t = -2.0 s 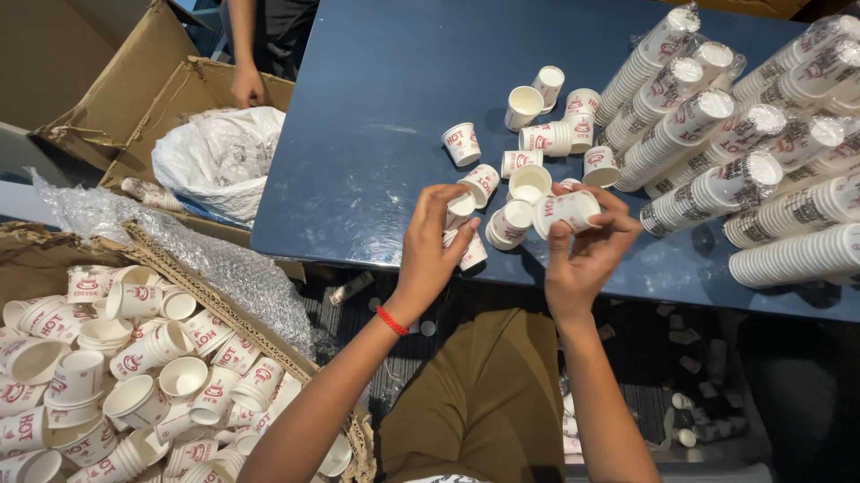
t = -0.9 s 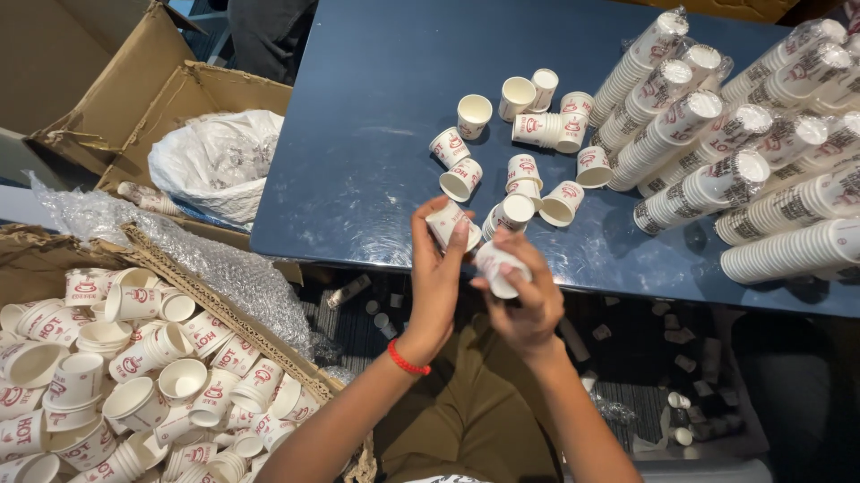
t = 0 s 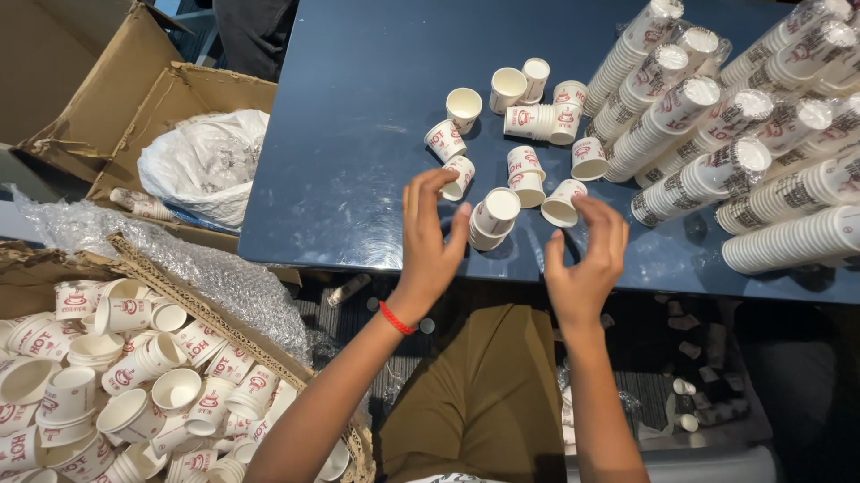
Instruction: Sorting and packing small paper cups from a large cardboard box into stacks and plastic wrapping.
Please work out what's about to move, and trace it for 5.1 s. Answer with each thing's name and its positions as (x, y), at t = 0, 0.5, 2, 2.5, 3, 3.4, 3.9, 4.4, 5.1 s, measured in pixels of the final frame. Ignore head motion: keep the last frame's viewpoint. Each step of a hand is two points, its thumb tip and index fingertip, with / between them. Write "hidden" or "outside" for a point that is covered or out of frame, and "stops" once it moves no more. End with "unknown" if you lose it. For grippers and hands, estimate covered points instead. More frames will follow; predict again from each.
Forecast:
tall stack of paper cups: (490, 224) (490, 224) (490, 224) (490, 224) (503, 211) (497, 211) (497, 211) (505, 210) (506, 210)
white paper cup with red print: (457, 176) (441, 184) hidden hidden hidden hidden hidden hidden hidden
white paper cup with red print: (564, 203) (560, 209) (494, 203) (494, 203) hidden hidden hidden hidden hidden
white paper cup with red print: (445, 140) (445, 140) (430, 142) (426, 167) hidden hidden hidden hidden hidden
white paper cup with red print: (464, 109) (464, 109) (464, 109) (464, 109) (464, 109) (464, 109) (451, 135) hidden hidden
short stack of paper cups: (528, 121) (528, 121) (528, 121) (528, 121) (528, 121) (528, 121) (527, 131) (508, 194) hidden
nested paper cups with red print: (525, 176) (525, 176) (512, 156) (560, 181) (509, 199) (509, 199) (509, 199) hidden hidden
left hand: (475, 213)/(454, 175) (457, 186)/(437, 164) (431, 162)/(432, 123) (444, 168)/(433, 154) (503, 225)/(494, 179) (432, 153)/(410, 100) (470, 131)/(465, 104) (525, 218)/(495, 167) (527, 229)/(505, 183)
right hand: (555, 232)/(570, 199) (556, 211)/(562, 188) (494, 177)/(509, 156) (569, 160)/(577, 159) (482, 199)/(505, 181) (540, 130)/(547, 94) (512, 141)/(537, 109) (505, 212)/(534, 185) (607, 174)/(647, 167)

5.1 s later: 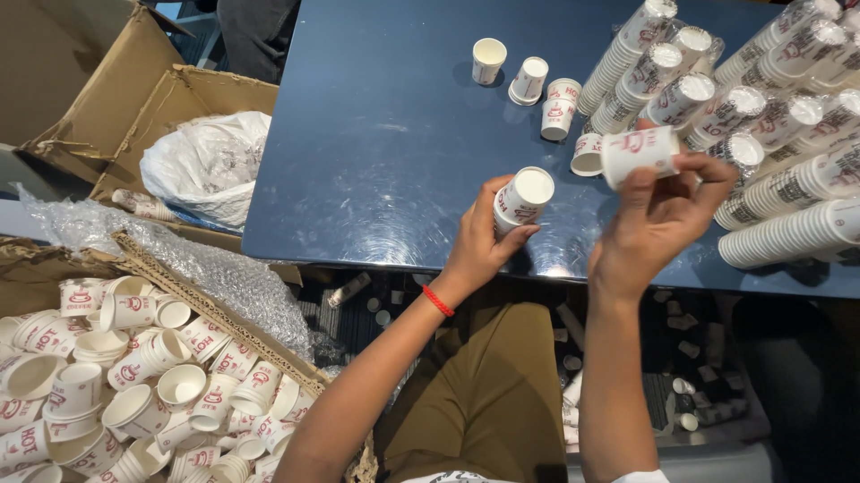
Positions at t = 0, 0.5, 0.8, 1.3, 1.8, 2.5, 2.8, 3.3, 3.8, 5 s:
tall stack of paper cups: (516, 208) (519, 210) (520, 211) (525, 209) (475, 281) stops
white paper cup with red print: (638, 154) (566, 198) stops
white paper cup with red print: hidden (531, 194) (628, 155) (603, 221) stops
left hand: (539, 227)/(515, 181) (538, 228)/(517, 181) (539, 230)/(521, 185) (541, 245)/(512, 176) (235, 404)/(223, 373) outside outside (199, 467)/(204, 456) (182, 460)/(189, 433) outside
right hand: (623, 169)/(663, 161) (514, 213)/(540, 166) (601, 165)/(662, 124) (583, 230)/(625, 213) (536, 297)/(545, 284) outside outside outside outside outside

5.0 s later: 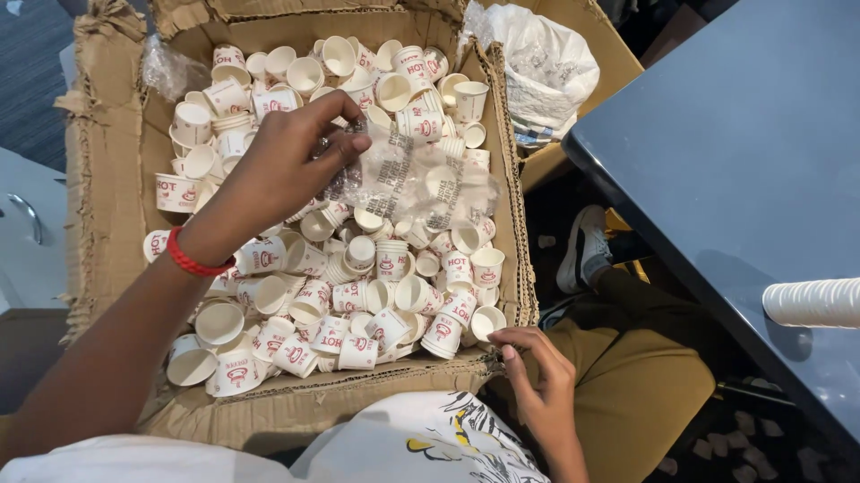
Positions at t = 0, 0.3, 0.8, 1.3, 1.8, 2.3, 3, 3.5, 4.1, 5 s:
tall stack of paper cups: (814, 302) (814, 302) (814, 302) (814, 302) (814, 302) (814, 302) (856, 277) (798, 256) (834, 264) outside
clear plastic sleeve: (410, 181) (438, 215) (664, 428) outside outside outside (801, 258) (743, 254) (775, 265) outside
left hand: (367, 144)/(355, 132) (407, 187)/(412, 153) (692, 376)/(738, 318) (842, 442)/(850, 413) outside outside (760, 327)/(781, 279) (700, 293)/(698, 274) (724, 276)/(715, 257) outside
right hand: (506, 348)/(499, 340) (522, 340)/(517, 325) (703, 351)/(691, 312) (834, 462)/(814, 433) outside outside (793, 333)/(788, 322) (727, 319)/(734, 320) (736, 313)/(732, 322) outside

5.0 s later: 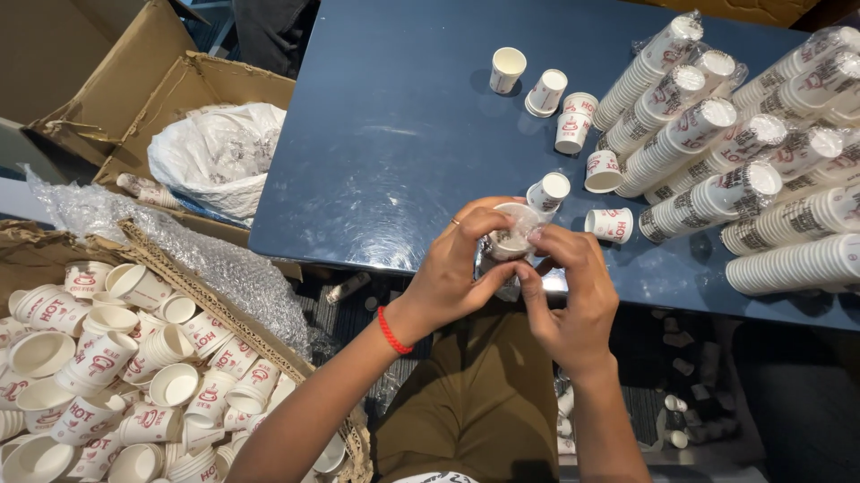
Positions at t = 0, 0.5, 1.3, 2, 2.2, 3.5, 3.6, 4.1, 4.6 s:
tall stack of paper cups: (511, 241) (512, 248) (632, 296) (780, 252) stops
white paper cup with red print: (507, 70) (507, 70) (507, 70) (507, 70) (507, 70) (507, 70) (507, 70) (524, 71) (491, 104)
short stack of paper cups: (546, 93) (546, 93) (546, 93) (546, 93) (546, 93) (546, 93) (546, 93) (546, 94) (515, 129)
nested paper cups with red print: (575, 122) (575, 122) (575, 122) (575, 122) (575, 122) (575, 122) (575, 122) (575, 122) (541, 132)
white paper cup with red print: (602, 170) (602, 170) (602, 170) (602, 170) (602, 170) (582, 149) (581, 148) (564, 181) (543, 162)
white paper cup with red print: (548, 192) (548, 192) (548, 192) (548, 184) (527, 210) (498, 232) stops
white paper cup with red print: (609, 224) (609, 224) (609, 224) (609, 224) (595, 217) (505, 225) stops
clear plastic sleeve: (511, 244) (512, 248) (632, 296) (780, 252) stops
left hand: (521, 267)/(505, 220) (523, 277)/(528, 236) (529, 285)/(517, 234) (552, 224)/(563, 186) (529, 223)/(537, 198) (495, 133)/(478, 94) (509, 102)/(474, 52) (567, 113)/(559, 83) (532, 135)/(522, 118)
right hand: (515, 261)/(536, 239) (515, 283)/(534, 256) (596, 302)/(696, 322) (648, 231)/(697, 226) (588, 254)/(578, 211) (559, 178)/(567, 148) (560, 178)/(575, 141) (551, 185)/(568, 177) (536, 142)/(550, 116)

